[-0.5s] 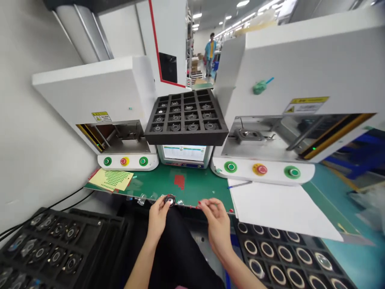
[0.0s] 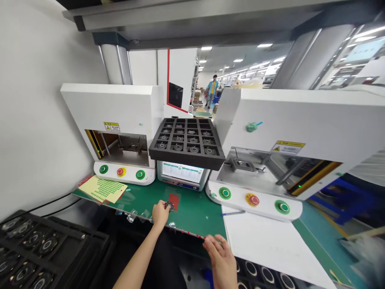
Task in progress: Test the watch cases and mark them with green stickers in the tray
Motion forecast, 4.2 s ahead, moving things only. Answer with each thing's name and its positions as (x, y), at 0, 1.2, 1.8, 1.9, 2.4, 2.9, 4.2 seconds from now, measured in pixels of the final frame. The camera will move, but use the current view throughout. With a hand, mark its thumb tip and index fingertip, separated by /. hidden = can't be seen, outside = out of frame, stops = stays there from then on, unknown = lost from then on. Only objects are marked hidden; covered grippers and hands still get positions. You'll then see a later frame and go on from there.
black and rose-gold watch case: (49, 243) (58, 237) (130, 234) (141, 239) (164, 264) (169, 259) (169, 267)
small red tape strip: hidden hidden (174, 240) (169, 235) (162, 232) hidden (171, 273)
left hand: (170, 203)/(167, 202) (73, 231)/(60, 242) (129, 233)/(127, 235) (140, 238)/(140, 235) (153, 271)/(167, 263) (174, 285)/(168, 236) outside/(169, 245)
right hand: (209, 238)/(215, 237) (195, 244)/(204, 245) (178, 249)/(186, 235) (173, 249)/(183, 230) (168, 254)/(177, 213) (173, 262)/(181, 229) (168, 270)/(172, 233)

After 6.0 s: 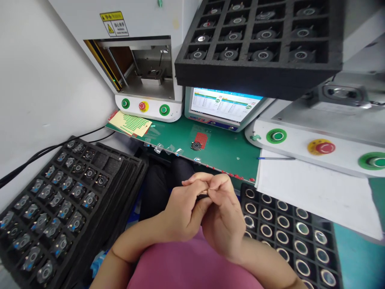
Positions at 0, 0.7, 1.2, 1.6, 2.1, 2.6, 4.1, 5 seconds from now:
black and rose-gold watch case: (196, 145) (196, 145) (196, 145) (196, 145) (196, 145) (196, 145) (197, 142) (197, 133)
black and rose-gold watch case: (203, 194) (204, 207) (206, 215) (208, 216) (213, 219) (212, 218) (227, 181) (224, 191)
left hand: (209, 198)/(217, 197) (195, 180)/(209, 216) (197, 187)/(215, 215) (202, 192)/(215, 226) (206, 193)/(217, 226) (205, 192)/(219, 226) (197, 147)/(196, 142) (204, 136)/(202, 133)
right hand: (209, 188)/(213, 192) (198, 226)/(235, 188) (205, 234)/(231, 217) (207, 240)/(238, 217) (209, 237)/(249, 234) unknown

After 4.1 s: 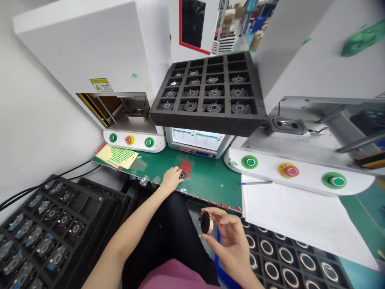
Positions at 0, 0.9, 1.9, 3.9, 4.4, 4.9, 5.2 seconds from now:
black and rose-gold watch case: (182, 175) (180, 166) (175, 165) hidden hidden hidden (133, 115)
black and rose-gold watch case: (206, 223) (205, 234) (214, 210) (292, 115) (288, 114) (284, 113) (287, 121)
left hand: (184, 179)/(182, 174) (187, 169)/(186, 166) (177, 164)/(175, 162) unknown
right hand: (204, 233)/(220, 228) (202, 244)/(220, 236) (213, 216)/(224, 213) (283, 112)/(285, 114) unknown

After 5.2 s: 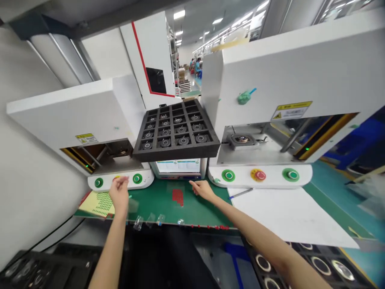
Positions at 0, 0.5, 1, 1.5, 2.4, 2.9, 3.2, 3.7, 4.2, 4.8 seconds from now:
left hand: (127, 179)/(127, 177) outside/(92, 288) outside outside (144, 253)/(150, 251) (181, 215)/(177, 205) (180, 216)/(176, 205) (180, 217)/(176, 206) (180, 217)/(176, 206) (164, 218)/(168, 213)
right hand: (193, 182)/(195, 183) (182, 186)/(186, 183) (180, 253)/(195, 267) outside (181, 251)/(184, 253) (173, 197)/(175, 193) (173, 195)/(176, 191) (173, 195)/(176, 190) (171, 195)/(173, 193) (169, 213)/(173, 218)

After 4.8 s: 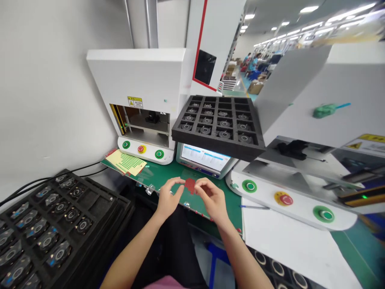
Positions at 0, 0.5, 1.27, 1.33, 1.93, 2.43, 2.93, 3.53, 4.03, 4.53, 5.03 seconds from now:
black and rose-gold watch case: (76, 192) (76, 192) (76, 192) (76, 192) (74, 198) (112, 196) (171, 217) (180, 233) (185, 236) (186, 238) (185, 233)
small red tape strip: (195, 189) (198, 215) (199, 219) (202, 221) hidden hidden (191, 198) (191, 195) (193, 244) (190, 245) hidden
left hand: (182, 188)/(186, 185) (198, 218)/(198, 217) (202, 219)/(201, 225) (202, 225)/(200, 225) (81, 194)/(77, 192) (113, 201)/(104, 191) (173, 229)/(166, 210) (180, 263)/(181, 213) (189, 262)/(188, 219) (190, 259)/(192, 219) (187, 257)/(186, 212)
right hand: (192, 184)/(193, 190) (198, 216)/(198, 220) (201, 219)/(201, 220) (204, 223)/(204, 222) unknown

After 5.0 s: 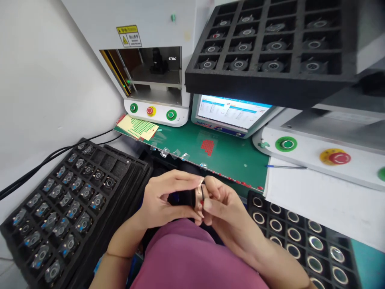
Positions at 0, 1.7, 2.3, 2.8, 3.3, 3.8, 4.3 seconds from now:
black and rose-gold watch case: (200, 199) hidden (224, 191) (183, 140) stops
right hand: (206, 202)/(219, 204) (230, 183)/(231, 185) (225, 185)/(227, 185) (228, 178)/(229, 179) (204, 138)/(206, 136) stops

